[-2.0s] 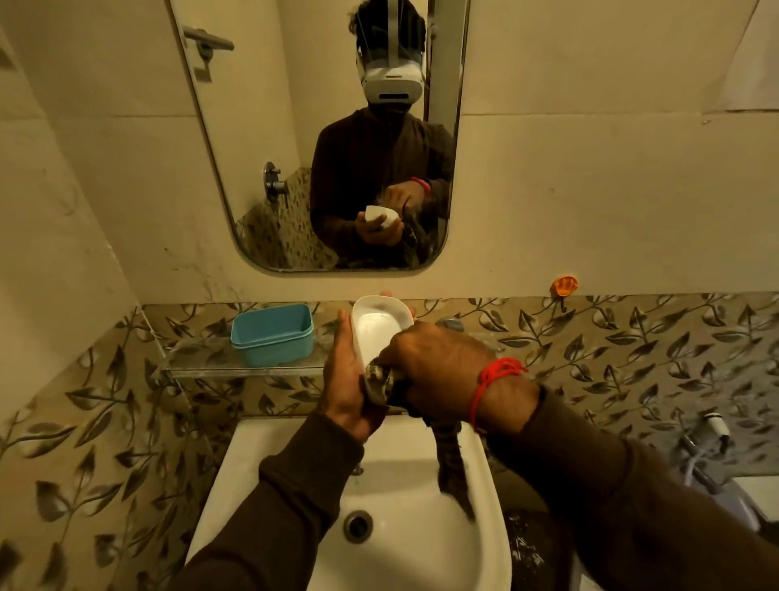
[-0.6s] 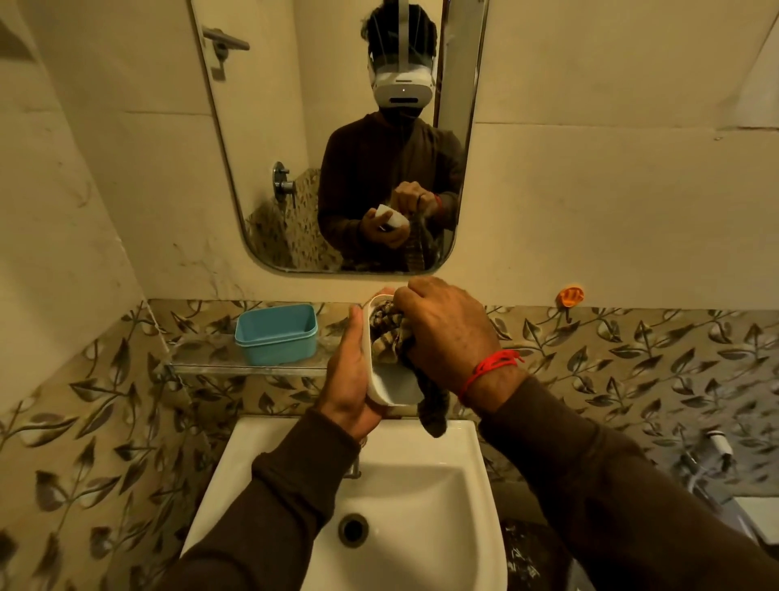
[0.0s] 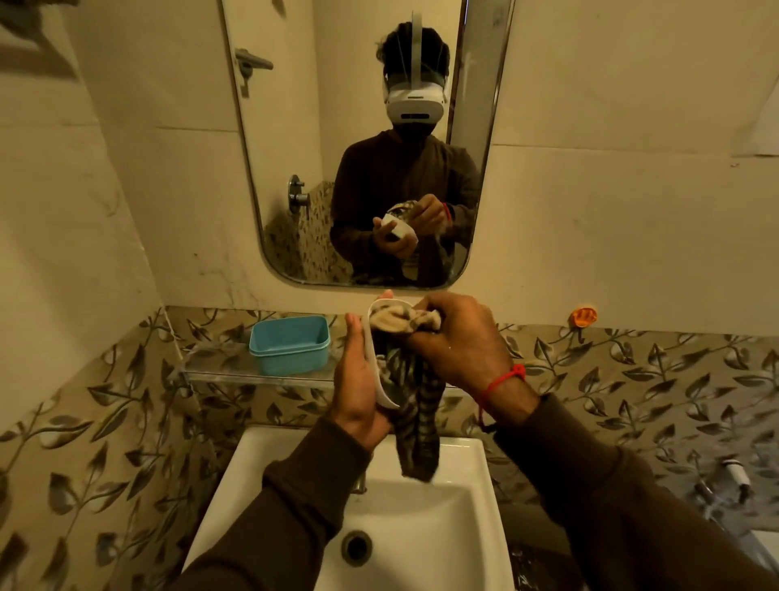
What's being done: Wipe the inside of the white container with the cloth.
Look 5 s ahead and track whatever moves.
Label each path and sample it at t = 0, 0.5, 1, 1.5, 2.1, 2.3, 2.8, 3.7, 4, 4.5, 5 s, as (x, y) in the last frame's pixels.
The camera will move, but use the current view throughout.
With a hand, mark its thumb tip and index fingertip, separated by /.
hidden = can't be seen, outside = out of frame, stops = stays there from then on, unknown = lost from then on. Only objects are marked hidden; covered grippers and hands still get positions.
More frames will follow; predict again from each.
small white plastic container: (387, 353) (399, 357) (417, 391) (398, 362) (399, 357) (403, 354) (402, 377) (402, 383) (399, 352) (401, 393) (401, 356)
dark checkered cloth: (411, 378) (408, 434) (439, 382) (430, 442) (424, 416) (426, 423) (428, 378) (438, 409) (424, 422) (431, 395) (433, 433)
left hand: (356, 314)/(401, 304) (367, 325)/(407, 313) (388, 333)/(436, 334) (362, 330)/(406, 317) (377, 328)/(422, 317) (380, 327)/(426, 320) (374, 323)/(419, 316) (380, 322)/(430, 322) (365, 321)/(405, 307) (386, 339)/(435, 336) (371, 325)/(412, 316)
right hand: (398, 329)/(408, 323) (409, 409)/(375, 392) (430, 342)/(416, 317) (411, 405)/(389, 390) (405, 387)/(381, 370) (407, 406)/(386, 387) (434, 332)/(420, 309) (421, 337)/(404, 314) (409, 401)/(394, 383) (415, 343)/(404, 324) (411, 400)/(393, 388)

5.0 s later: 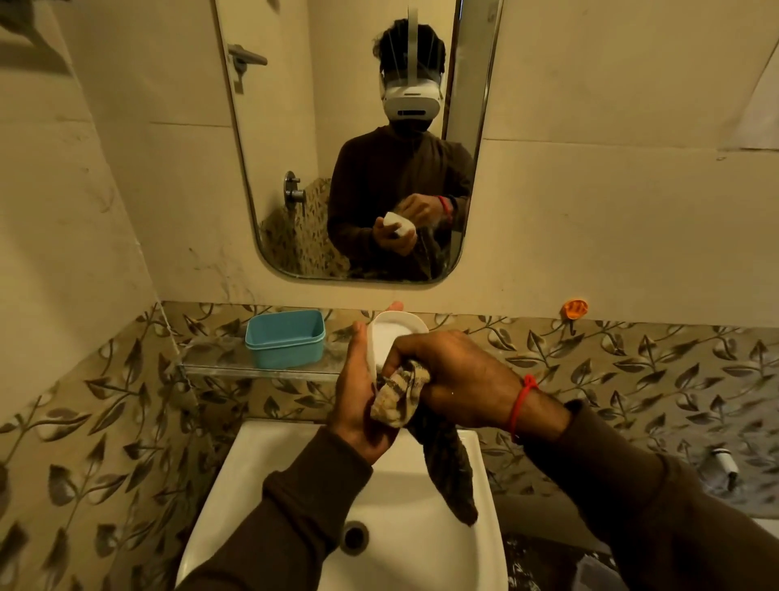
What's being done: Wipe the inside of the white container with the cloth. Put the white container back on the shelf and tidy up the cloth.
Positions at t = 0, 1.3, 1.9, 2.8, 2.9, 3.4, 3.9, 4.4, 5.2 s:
small white plastic container: (393, 347) (375, 347) (398, 353) (382, 348) (380, 348) (384, 353) stops
dark checkered cloth: (424, 420) (451, 344) (440, 442) (434, 408) (438, 411) (425, 399) (376, 406) (356, 442) (320, 461)
left hand: (364, 317)/(405, 308) (337, 322)/(350, 313) (372, 333)/(369, 322) (369, 365)/(358, 321) (368, 366)/(356, 322) (390, 371)/(379, 334) (347, 378)/(382, 380) (327, 400)/(355, 399) (285, 435)/(314, 435)
right hand: (403, 388)/(385, 377) (489, 313)/(478, 293) (433, 375)/(439, 339) (431, 369)/(436, 339) (439, 377)/(441, 350) (440, 356)/(432, 347) (396, 379)/(381, 368) (379, 417)/(361, 424) (351, 428)/(333, 432)

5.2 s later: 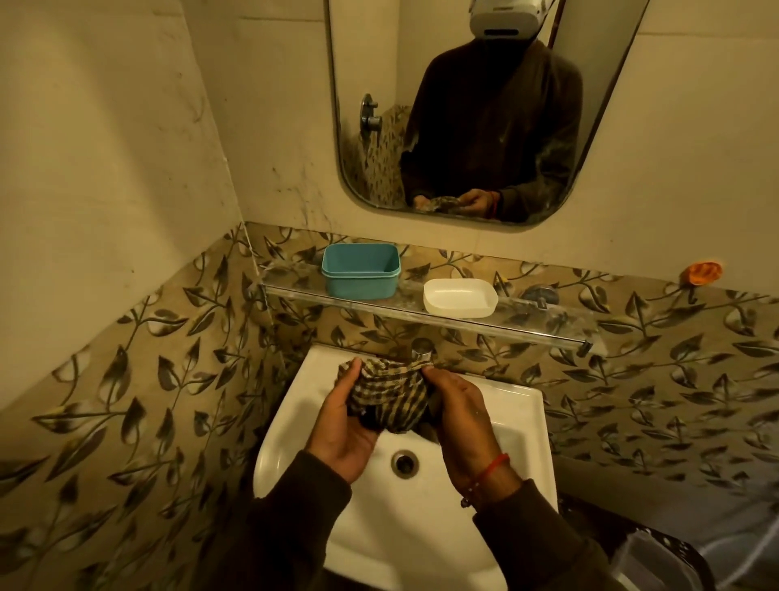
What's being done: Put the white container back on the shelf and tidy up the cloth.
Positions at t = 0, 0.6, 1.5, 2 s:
dark checkered cloth: (392, 394) (395, 387) (341, 357) (337, 353)
left hand: (359, 363)/(386, 367) (376, 365)/(386, 350) (334, 334)/(341, 345) (312, 337)/(316, 343)
right hand: (427, 367)/(408, 369) (433, 349)/(408, 354) (370, 351)/(365, 347) (372, 348)/(374, 346)

